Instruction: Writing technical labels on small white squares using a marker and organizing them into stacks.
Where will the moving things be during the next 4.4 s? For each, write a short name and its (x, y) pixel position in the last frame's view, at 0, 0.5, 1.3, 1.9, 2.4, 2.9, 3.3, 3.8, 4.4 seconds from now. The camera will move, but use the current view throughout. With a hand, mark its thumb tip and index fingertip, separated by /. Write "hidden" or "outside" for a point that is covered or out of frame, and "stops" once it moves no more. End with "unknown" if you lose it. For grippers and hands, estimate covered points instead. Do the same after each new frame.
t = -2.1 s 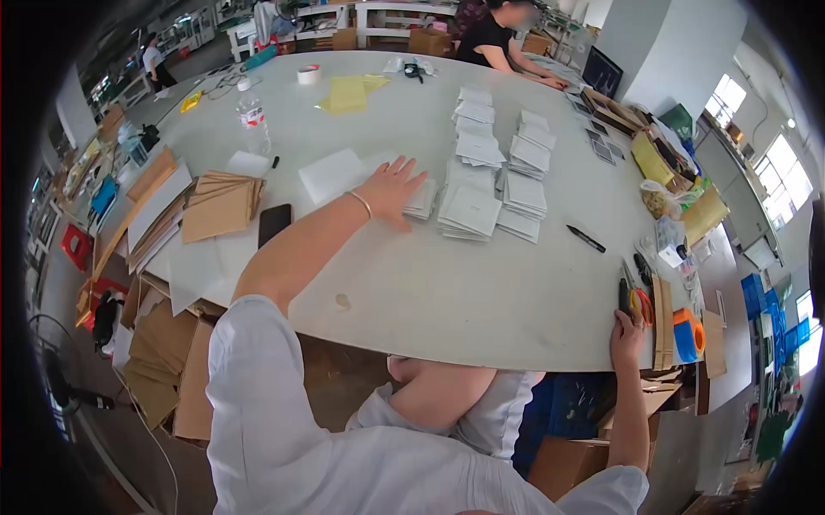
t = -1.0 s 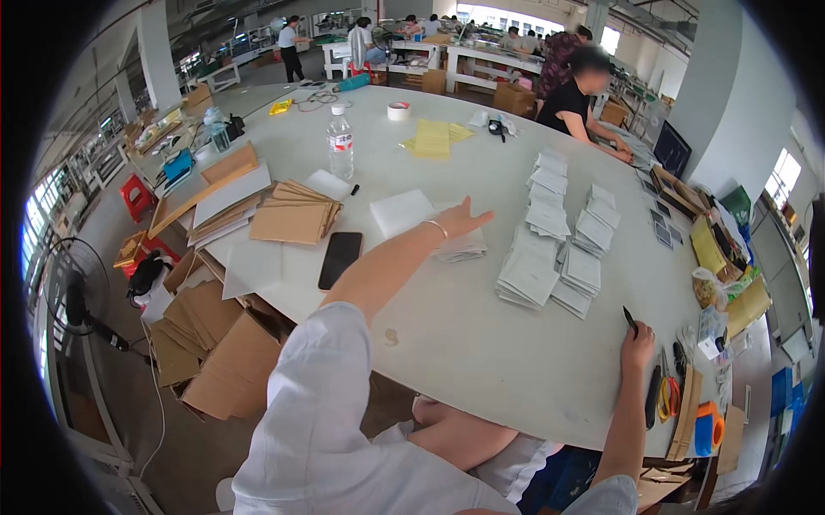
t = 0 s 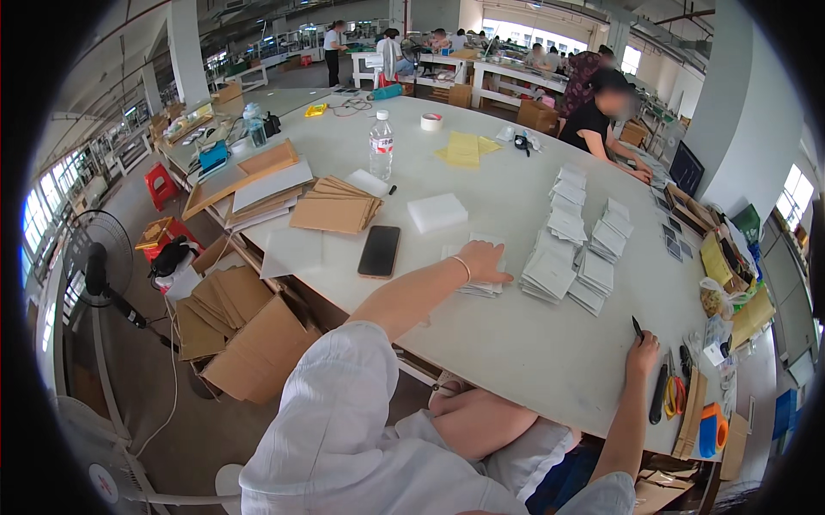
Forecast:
black marker: (638, 330) (631, 344) (624, 357) (630, 356) (635, 362) (647, 371) (645, 368) (642, 371) (635, 386)
left hand: (508, 279)/(498, 248) (504, 319)/(511, 280) outside/(538, 510) outside (501, 500)/(497, 499) (512, 458)/(504, 457) (513, 465)/(509, 461) (513, 448)/(509, 443) (514, 429)/(509, 426)
right hand: (639, 339)/(644, 333) (634, 354)/(638, 347) (626, 369)/(630, 363) (631, 365)/(637, 358) (635, 373)/(640, 366) (649, 379)/(654, 372) (647, 376)/(652, 369) (642, 379)/(649, 372) (635, 388)/(639, 388)

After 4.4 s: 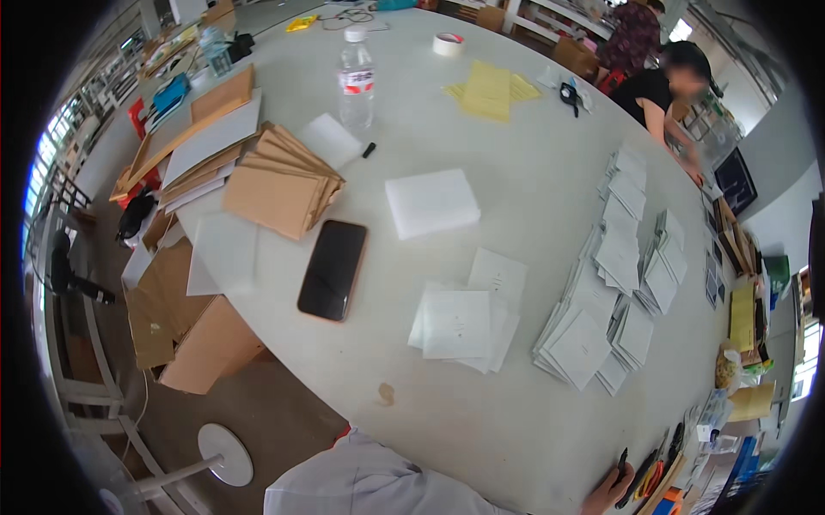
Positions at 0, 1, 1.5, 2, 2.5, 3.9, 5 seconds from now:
black marker: (620, 466) (628, 454) (615, 452) (613, 458) (617, 424) (594, 364) (613, 407)
stack of white squares: (574, 346) (574, 346) (574, 346) (574, 346) (574, 346) (581, 341) (573, 407)
single white label square: hidden hidden hidden hidden hidden (587, 338) (576, 406)
left hand: (488, 439)/(484, 431) (472, 445)/(460, 432) (469, 431)/(476, 420) (465, 405)/(467, 397) (401, 410)/(401, 406) (576, 335)/(560, 300) (549, 417)/(575, 359)
right hand: (618, 467)/(623, 463) (618, 465)/(633, 455) (607, 465)/(621, 452) (608, 466)/(623, 451) (615, 432)/(620, 416) (569, 369)/(604, 346) (611, 395)/(616, 378)

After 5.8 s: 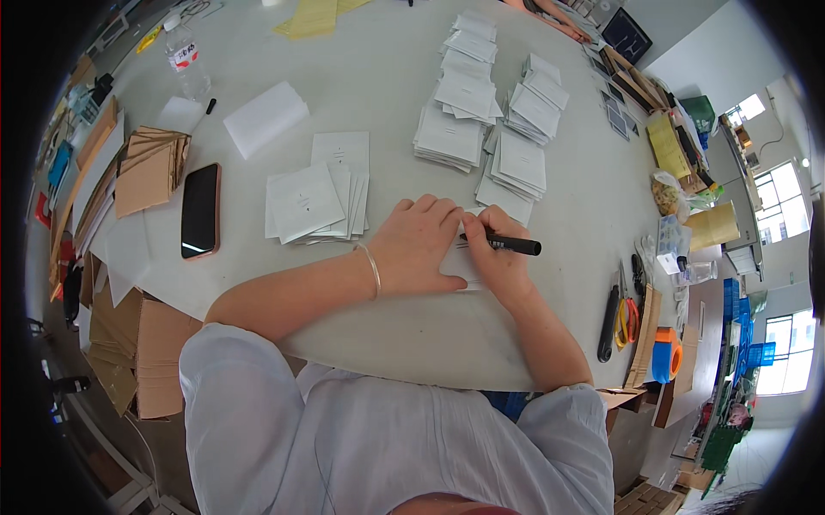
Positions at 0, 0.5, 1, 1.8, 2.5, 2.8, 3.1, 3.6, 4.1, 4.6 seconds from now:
black marker: (505, 243) (517, 248) (511, 264) (527, 249) (509, 259) (514, 258) (507, 259) (525, 256) (533, 241) (527, 238)
single white label square: (462, 251) (462, 251) (462, 251) (462, 251) (462, 251) (462, 251) (462, 251) (462, 251) (396, 207) (325, 197)
left hand: (454, 279)/(458, 219) (456, 281)/(455, 217) (455, 281)/(460, 216) (456, 284)/(465, 220) (455, 285)/(454, 229) (454, 285)/(456, 229) (453, 286)/(454, 230) (453, 286)/(457, 228) (384, 245)/(378, 194) (431, 279)/(437, 213)
right hand: (465, 218)/(477, 232) (478, 222)/(491, 242) (473, 237)/(486, 256) (497, 223)/(501, 245) (470, 236)/(481, 253) (477, 232)/(488, 254) (468, 237)/(482, 254) (493, 228)/(497, 249) (507, 227)/(515, 214) (491, 232)/(500, 224)

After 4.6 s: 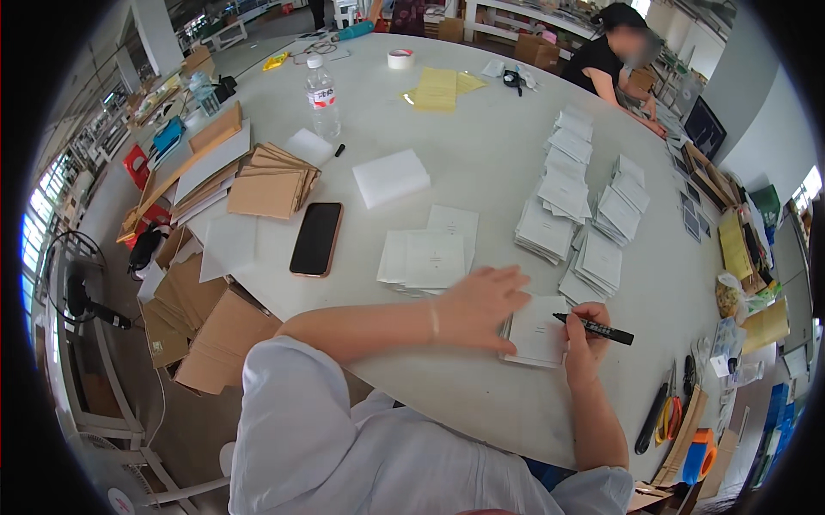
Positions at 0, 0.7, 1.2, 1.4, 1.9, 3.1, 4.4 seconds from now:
black marker: (596, 328) (599, 337) (582, 333) (579, 336) (578, 336) (580, 349) (590, 336)
left hand: (508, 349)/(526, 295) (523, 365)/(544, 307) (525, 356)/(539, 301) (522, 361)/(538, 308) (521, 361)/(537, 308) (522, 360)/(537, 306) (525, 363)/(533, 312)
right hand: (566, 318)/(575, 313) (578, 324)/(585, 319) (555, 325)/(559, 327) (553, 326)/(559, 328) (551, 327)/(558, 331) (552, 338)/(560, 342) (575, 325)/(583, 321)

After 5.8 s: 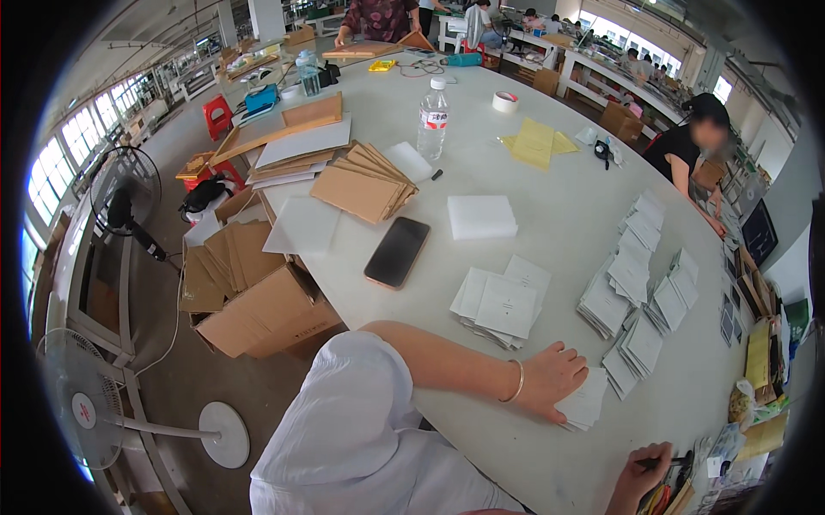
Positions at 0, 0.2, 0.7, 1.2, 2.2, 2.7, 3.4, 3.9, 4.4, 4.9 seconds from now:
black marker: (659, 462) (646, 463) (665, 461) (655, 454) (659, 453) (633, 429) (606, 424) (602, 422) (606, 423) (631, 435)
right hand: (661, 446)/(649, 459) (652, 444)/(640, 456) (670, 443)/(658, 453) (670, 438)/(656, 448) (668, 436)/(655, 449) (626, 409)/(623, 413) (592, 396)/(592, 410) (593, 394)/(592, 409) (592, 395)/(593, 409) (620, 408)/(617, 418)

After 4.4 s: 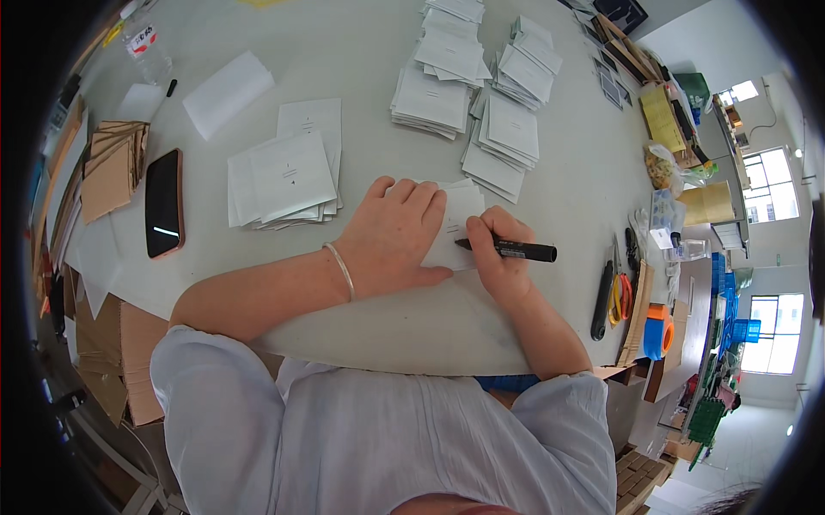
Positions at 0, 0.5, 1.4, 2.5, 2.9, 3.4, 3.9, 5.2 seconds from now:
black marker: (509, 248) (551, 252) (419, 461) hidden hidden hidden (555, 402) (530, 204)
right hand: (469, 221)/(481, 237) (518, 224)/(521, 237) (425, 457)/(423, 458) (552, 368)/(547, 363) (510, 392)/(505, 390) (515, 397)/(510, 398) (537, 387)/(533, 393) (521, 187)/(518, 186)

